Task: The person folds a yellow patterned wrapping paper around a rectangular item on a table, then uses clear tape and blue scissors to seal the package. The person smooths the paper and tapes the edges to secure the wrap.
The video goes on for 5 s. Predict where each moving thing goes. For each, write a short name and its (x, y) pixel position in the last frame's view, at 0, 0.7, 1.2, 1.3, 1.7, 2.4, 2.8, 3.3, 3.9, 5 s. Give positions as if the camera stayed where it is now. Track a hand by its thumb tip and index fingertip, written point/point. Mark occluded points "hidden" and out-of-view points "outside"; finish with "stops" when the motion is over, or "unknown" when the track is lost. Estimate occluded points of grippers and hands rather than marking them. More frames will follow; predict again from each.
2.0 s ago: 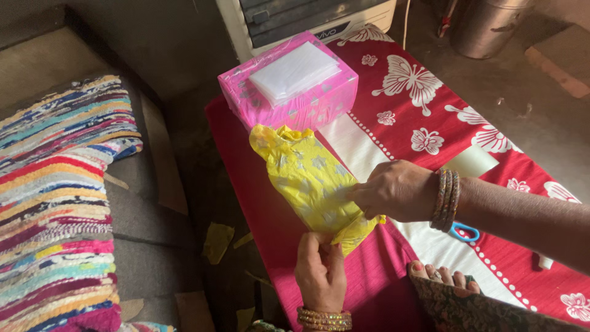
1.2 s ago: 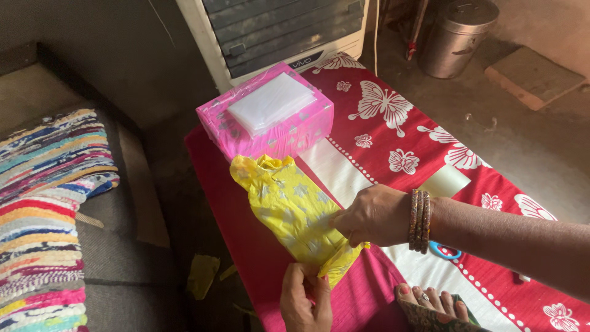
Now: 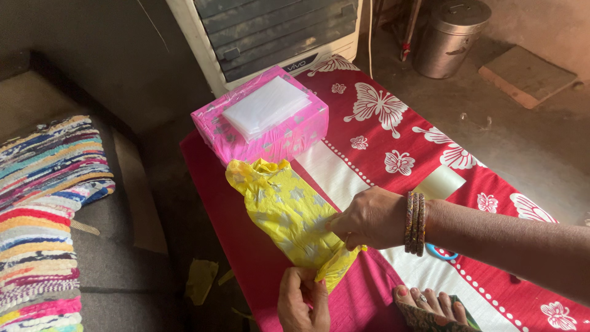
yellow star-patterned paper package: (293, 219) (293, 220) (294, 219) (293, 220) (293, 220) (292, 221) (290, 217) (301, 228) (303, 223) (297, 221)
left hand: (322, 278)/(316, 277) (323, 275)/(318, 278) (313, 273)/(310, 270) (300, 271)/(301, 268) (326, 276)/(319, 268) (311, 272)/(310, 260) (309, 274)/(311, 262) (327, 300)/(317, 283) (306, 282)/(302, 280) (330, 283)/(320, 275)
right hand: (347, 247)/(334, 232) (346, 247)/(340, 231) (347, 248)/(346, 233) (348, 248)/(344, 232) (347, 245)/(339, 232) (356, 257)/(325, 233) (328, 277)/(314, 261) (375, 304)/(364, 298) (385, 316)/(361, 304) (383, 290)/(327, 291)

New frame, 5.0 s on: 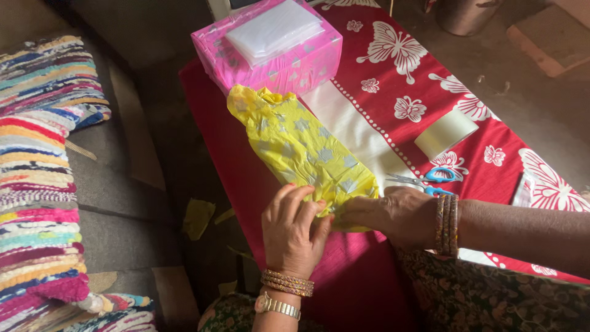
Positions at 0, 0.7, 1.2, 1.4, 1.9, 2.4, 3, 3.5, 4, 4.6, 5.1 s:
yellow star-patterned paper package: (301, 153) (292, 147) (291, 148) (291, 150) (289, 150) (288, 151) (296, 156) (302, 148) (292, 160) (296, 154) (298, 151)
left hand: (330, 215)/(321, 205) (328, 208)/(319, 205) (324, 221)/(318, 211) (317, 228)/(318, 217) (311, 218)/(307, 189) (313, 223)/(305, 188) (316, 222)/(314, 191) (324, 204)/(320, 182) (314, 199)/(308, 191) (327, 183)/(314, 190) (322, 177)/(314, 171)
right hand: (381, 227)/(326, 224) (348, 219)/(338, 212) (337, 207)/(325, 206) (334, 202)/(324, 203) (326, 194)/(319, 188) (324, 196)/(314, 192) (318, 193)/(311, 182) (371, 233)/(363, 221) (399, 169)/(390, 159) (325, 173)/(324, 165) (342, 157)/(338, 155)

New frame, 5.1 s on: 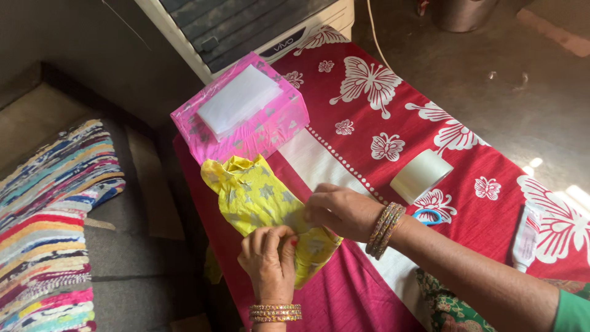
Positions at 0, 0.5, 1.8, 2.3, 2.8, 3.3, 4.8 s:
left hand: (298, 236)/(290, 231) (300, 237)/(293, 220) (299, 232)/(304, 225) stops
right hand: (311, 217)/(308, 214) (316, 240)/(319, 229) (335, 254)/(341, 233) (341, 245)/(343, 239) (359, 244)/(354, 232) (353, 245)/(346, 235) (336, 249)/(345, 226)

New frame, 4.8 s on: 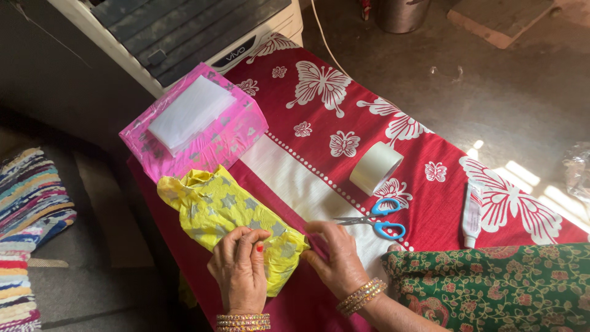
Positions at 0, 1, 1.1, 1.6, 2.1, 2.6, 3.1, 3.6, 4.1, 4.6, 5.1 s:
yellow star-patterned paper package: (232, 224) (229, 225) (230, 225) (226, 228) (222, 225) (220, 223) (220, 230) (224, 230) (225, 230) (227, 231) (224, 224)
left hand: (263, 243)/(266, 235) (262, 244)/(265, 235) (261, 243)/(265, 236) (260, 244)/(264, 236) (260, 251)/(260, 237) (264, 242)/(250, 244) (262, 242)/(247, 249) (262, 241)/(218, 212) (309, 275)/(284, 243) (305, 257)/(273, 234) (285, 236)/(261, 217)
right hand: (303, 255)/(309, 230) (301, 253)/(301, 242) (304, 252)/(301, 243) (286, 253)/(286, 239) (276, 245)/(268, 238) (271, 240)/(260, 236) (270, 246)/(274, 237) (276, 233)/(263, 210) (274, 231)/(261, 210) (271, 224)/(266, 214) (321, 217)/(313, 221)

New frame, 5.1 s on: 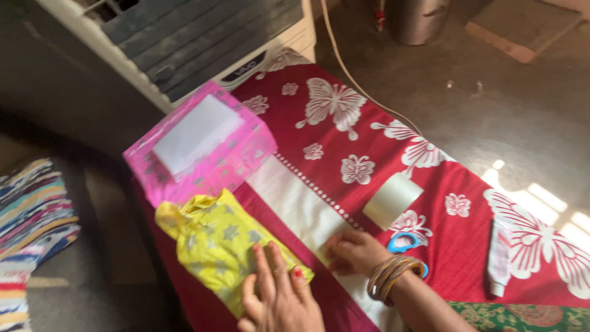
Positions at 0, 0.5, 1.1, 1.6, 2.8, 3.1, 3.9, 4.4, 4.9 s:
yellow star-patterned paper package: (232, 254) (242, 244) (235, 245) (236, 242) (240, 238) (236, 244) stops
roll of clear tape: (393, 201) (393, 201) (393, 201) (393, 201) (433, 153) (435, 153) (369, 207) (375, 195) (378, 190)
left hand: (296, 269)/(272, 246) (277, 256)/(257, 232) (275, 257)/(255, 231) (271, 253)/(257, 229) (273, 249)/(259, 227) stops
right hand: (335, 242)/(326, 245) (326, 282)/(313, 290) (318, 280)/(311, 283) (308, 281)/(307, 285) (410, 171)/(441, 117) (414, 176)/(445, 121) (410, 193)/(363, 200) (374, 224)/(393, 173) (340, 220)/(340, 204)

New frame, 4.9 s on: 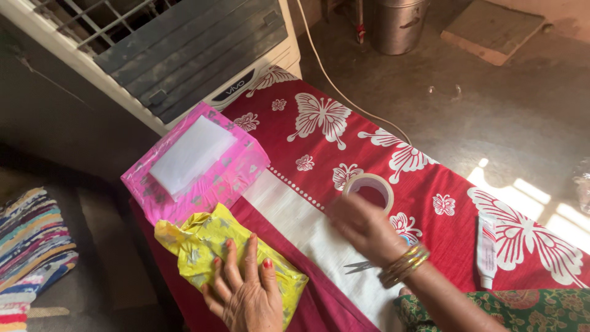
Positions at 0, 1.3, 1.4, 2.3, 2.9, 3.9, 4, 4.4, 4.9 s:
right hand: (332, 228)/(332, 212) (307, 287)/(308, 277) (307, 288)/(308, 278) (310, 285)/(312, 281) (309, 287)/(308, 281) (307, 279)/(304, 268) (309, 280)/(305, 269) (303, 285)/(304, 276) (298, 291)/(303, 280)

